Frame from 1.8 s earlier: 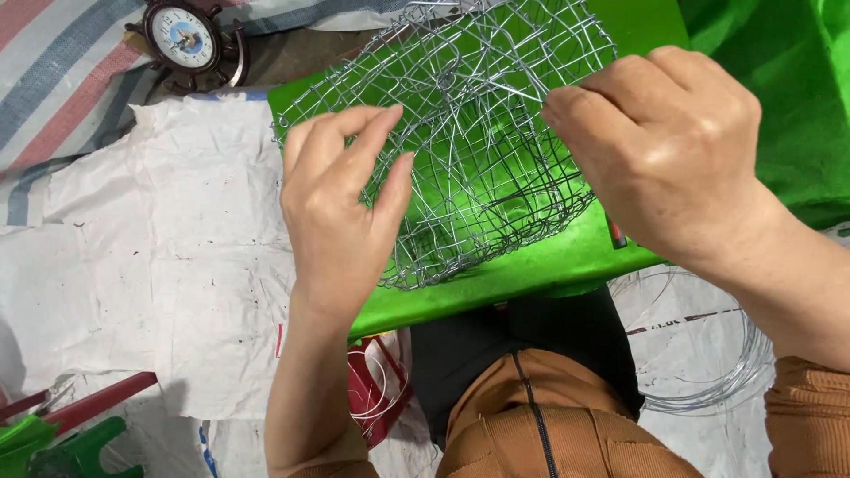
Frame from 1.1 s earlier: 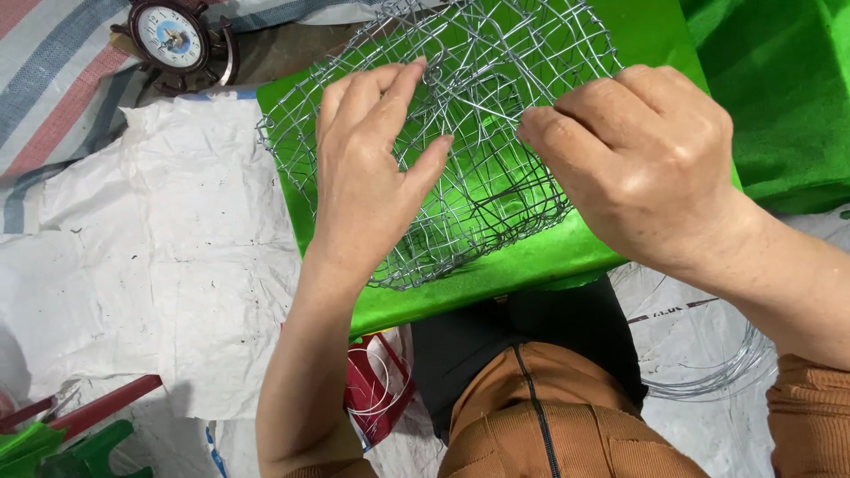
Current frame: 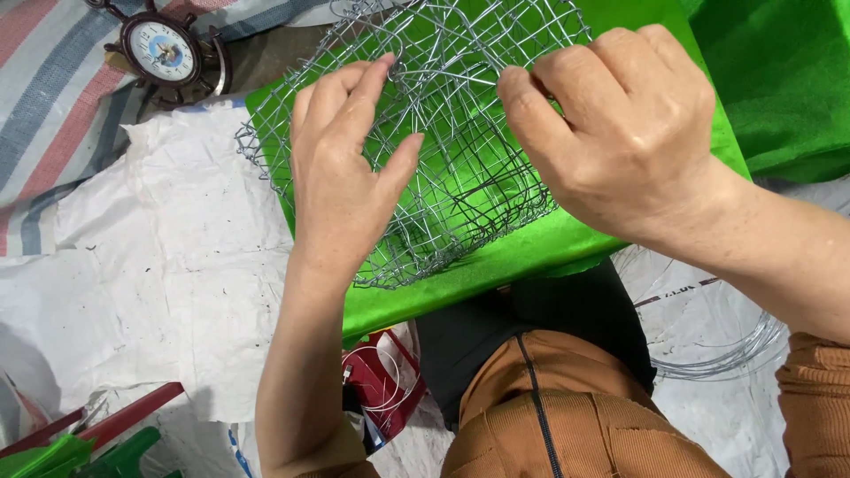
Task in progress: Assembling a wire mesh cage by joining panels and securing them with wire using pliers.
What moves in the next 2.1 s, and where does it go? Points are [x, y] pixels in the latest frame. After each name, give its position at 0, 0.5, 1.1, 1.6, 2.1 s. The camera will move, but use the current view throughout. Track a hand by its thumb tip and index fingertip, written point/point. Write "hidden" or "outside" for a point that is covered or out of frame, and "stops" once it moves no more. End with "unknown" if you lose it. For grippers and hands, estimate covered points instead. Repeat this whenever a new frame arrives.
short bent wire piece: [465, 77] [456, 66] [455, 57] [455, 70] [447, 100]
right hand: [522, 50]/[515, 78] [522, 36]/[516, 66] [506, 31]/[535, 81] [498, 36]/[544, 101] [478, 117]/[503, 126]

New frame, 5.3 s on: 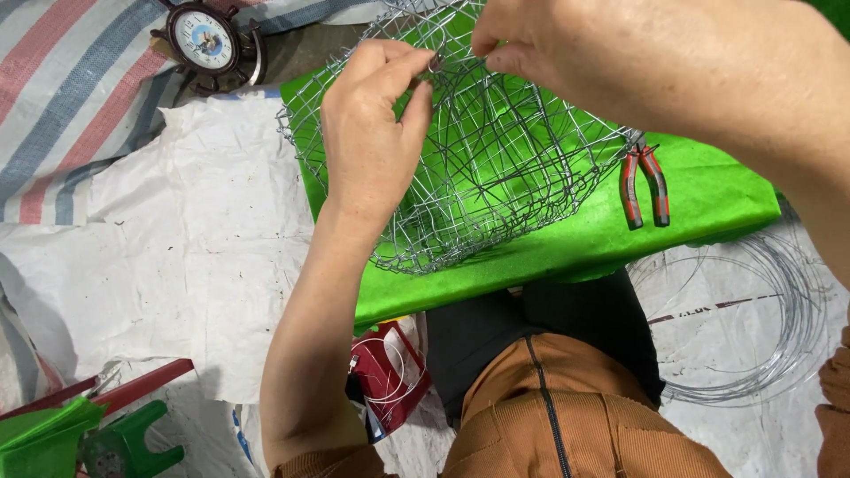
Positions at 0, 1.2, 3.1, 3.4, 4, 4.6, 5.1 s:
wire mesh cage: [462, 135] [466, 134] [453, 139] [453, 139] [456, 123] [465, 114] [466, 115]
short bent wire piece: hidden [466, 104] [615, 36] [642, 77] [667, 116] [656, 120] [653, 126]
left hand: [422, 83]/[430, 53] [428, 84]/[437, 36] [356, 245]/[348, 224] [407, 281]/[343, 224] [408, 280]/[336, 224] [400, 280]/[333, 225] [399, 274]/[330, 223]

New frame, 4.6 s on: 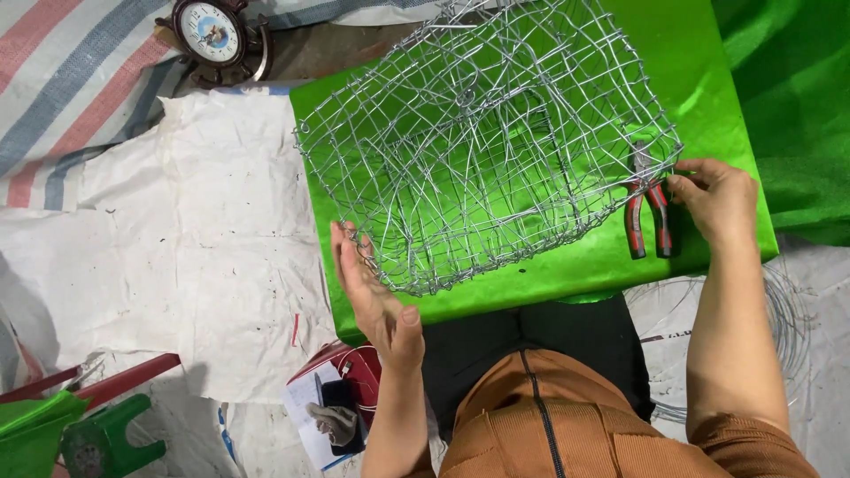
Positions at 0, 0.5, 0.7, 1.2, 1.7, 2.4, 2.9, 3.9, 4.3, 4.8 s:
wire mesh cage: [485, 149] [484, 148] [484, 152] [478, 153] [503, 185] [496, 195] [512, 193] [474, 182] [461, 164] [455, 169]
left hand: [408, 307]/[342, 246] [407, 299]/[338, 242] [392, 303]/[362, 270] [375, 290]/[340, 241] [357, 330]/[333, 277] [311, 342]/[334, 261] [314, 301]/[369, 256] [298, 287]/[368, 274] [278, 305]/[329, 240] [318, 370]/[328, 261]
right hand: [668, 181]/[676, 167] [670, 185]/[675, 176] [687, 154]/[690, 141] [696, 162]/[618, 113] [786, 245]/[706, 135] [800, 223]/[685, 159] [767, 209]/[673, 188] [736, 209]/[659, 202] [720, 181]/[685, 83] unknown

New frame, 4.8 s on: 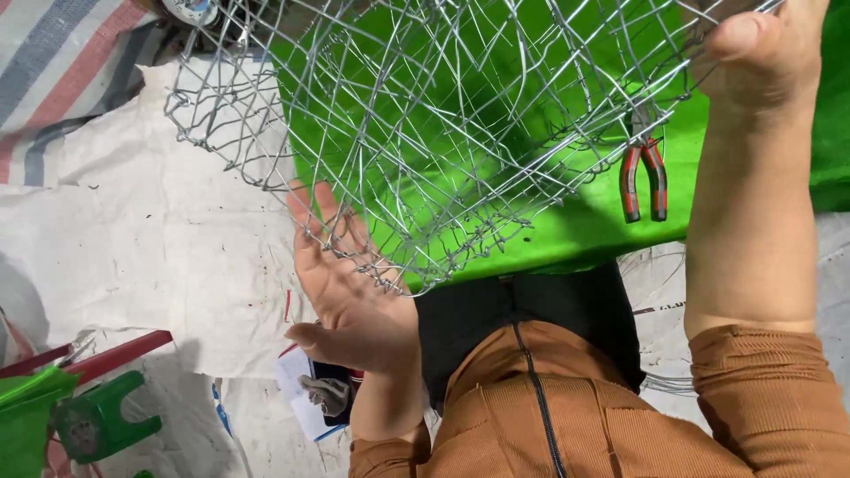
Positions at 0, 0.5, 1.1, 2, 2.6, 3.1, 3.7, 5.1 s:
wire mesh cage: [432, 106] [404, 80] [321, 77] [364, 92] [421, 95] [411, 101] [371, 119] [417, 87]
left hand: [289, 326]/[302, 217] [478, 277]/[346, 249] [357, 205]/[330, 161] [314, 192]/[303, 153] [400, 185]/[293, 161] [377, 198]/[285, 165] [334, 215]/[251, 178] [316, 134]/[361, 111]

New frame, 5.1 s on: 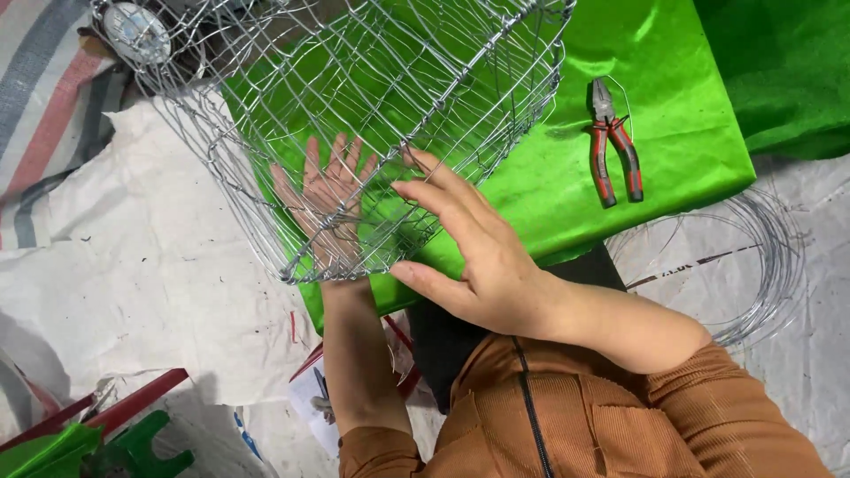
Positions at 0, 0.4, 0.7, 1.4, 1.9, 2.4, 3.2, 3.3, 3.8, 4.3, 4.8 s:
wire mesh cage: [359, 113] [369, 114] [360, 121] [365, 141] [364, 147] [363, 143] [352, 133] [352, 132] [352, 134] [351, 130] [355, 136]
left hand: [273, 170]/[316, 138] [274, 171]/[317, 144] [239, 194]/[276, 158] [368, 266]/[352, 249] [374, 236]/[370, 231] [364, 235]/[371, 233] [357, 240]/[366, 234] [357, 240]/[364, 235] [364, 240]/[363, 235] [365, 238]/[364, 234] [356, 234]/[363, 232]
right hand: [398, 267]/[398, 186] [393, 262]/[390, 183] [380, 293]/[374, 203] [405, 313]/[391, 246] [418, 216]/[433, 210] [412, 204]/[431, 207] [480, 167]/[489, 158] [480, 165]/[487, 160] [465, 173]/[473, 166] [464, 177]/[469, 165] [524, 145]/[532, 133]

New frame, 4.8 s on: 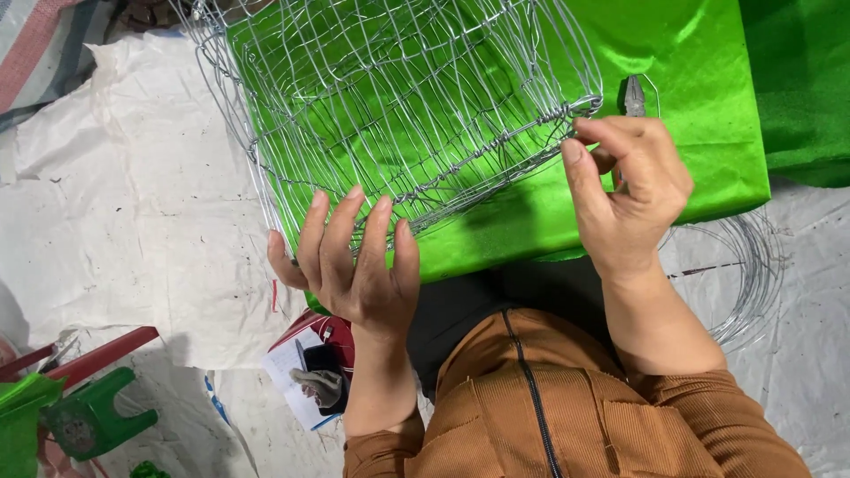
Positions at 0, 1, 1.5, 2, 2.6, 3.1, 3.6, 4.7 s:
wire mesh cage: [392, 104] [388, 102] [388, 105] [400, 118] [404, 116] [404, 121] [411, 126] [411, 132]
left hand: [378, 210]/[388, 210] [387, 210]/[386, 211] [387, 207]/[386, 209] [380, 202]/[384, 203] [427, 169]/[434, 152] [442, 170]/[440, 156] [442, 163]/[438, 152] [448, 262]/[448, 261]
right hand: [571, 137]/[582, 125] [538, 161]/[553, 133] [536, 162]/[552, 131] [533, 177]/[544, 169] [488, 191]/[509, 167] [491, 187]/[511, 167] [489, 188]/[509, 164] [487, 214]/[497, 180]

